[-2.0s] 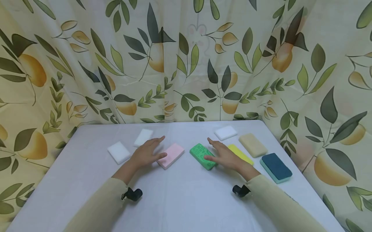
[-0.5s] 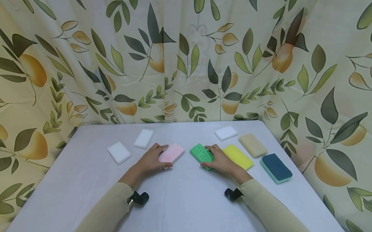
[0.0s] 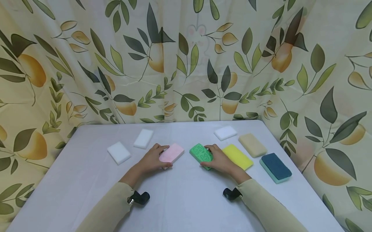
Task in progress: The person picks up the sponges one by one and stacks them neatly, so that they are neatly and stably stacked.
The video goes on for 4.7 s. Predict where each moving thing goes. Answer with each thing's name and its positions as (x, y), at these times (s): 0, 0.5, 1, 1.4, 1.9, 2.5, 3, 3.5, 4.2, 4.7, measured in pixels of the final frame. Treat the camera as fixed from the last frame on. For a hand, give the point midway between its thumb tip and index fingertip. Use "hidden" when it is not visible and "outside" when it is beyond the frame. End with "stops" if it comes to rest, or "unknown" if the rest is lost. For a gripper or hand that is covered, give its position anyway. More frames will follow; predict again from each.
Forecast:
pink sponge: (171, 155) (172, 155) (172, 155) (172, 157) (175, 159) (180, 161) (182, 162) stops
left hand: (178, 155) (177, 155) (177, 156) (177, 157) (180, 158) (185, 161) (187, 162) (189, 163) (187, 162) (183, 162)

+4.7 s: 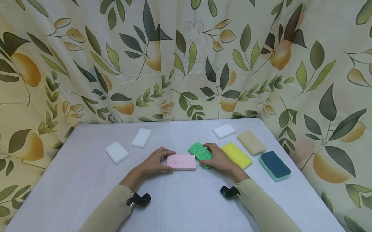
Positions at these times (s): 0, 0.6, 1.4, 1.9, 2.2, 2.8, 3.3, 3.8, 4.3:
green patterned sponge: (201, 154) (201, 154) (202, 153) (204, 152) (203, 152) (201, 152) (198, 153) (195, 154) (192, 156)
right hand: (207, 153) (207, 153) (209, 152) (212, 150) (211, 151) (208, 151) (206, 152) (202, 154) (199, 155)

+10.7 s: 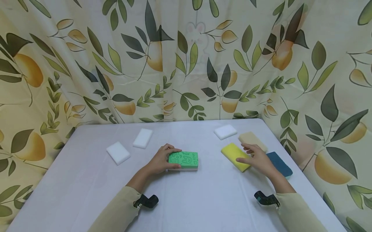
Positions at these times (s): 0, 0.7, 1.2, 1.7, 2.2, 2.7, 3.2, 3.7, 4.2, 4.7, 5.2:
yellow sponge: (236, 157) (236, 157) (237, 156) (237, 157) (236, 157) (232, 155) (228, 154) (221, 151) (213, 150) (208, 149) (204, 150)
right hand: (245, 151) (245, 157) (245, 157) (245, 157) (244, 156) (240, 154) (237, 152) (229, 150) (222, 148) (217, 148) (212, 149)

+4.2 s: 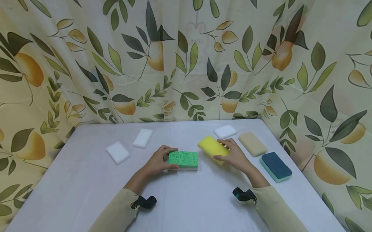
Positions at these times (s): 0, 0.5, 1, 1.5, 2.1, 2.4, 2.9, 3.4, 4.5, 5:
green patterned sponge: (183, 159) (184, 160) (184, 160) (183, 161) (180, 166) (182, 167) stops
yellow sponge: (213, 150) (208, 149) (204, 150) (198, 154) (192, 156) (191, 157) (189, 156) (187, 156) stops
right hand: (222, 148) (217, 148) (212, 149) (206, 152) (200, 156) (199, 156) (197, 156) (195, 156) stops

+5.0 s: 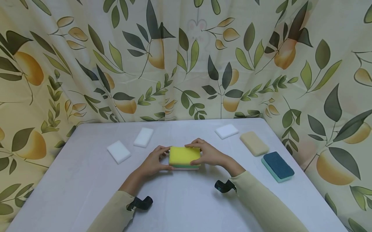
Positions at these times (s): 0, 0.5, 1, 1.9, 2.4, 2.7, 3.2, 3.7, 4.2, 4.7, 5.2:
left hand: (180, 157) (182, 153) (188, 153) stops
right hand: (193, 155) (193, 155) (193, 155) (195, 155) (198, 154) (204, 152) (228, 141) (252, 136) (261, 138) (263, 142) (262, 142)

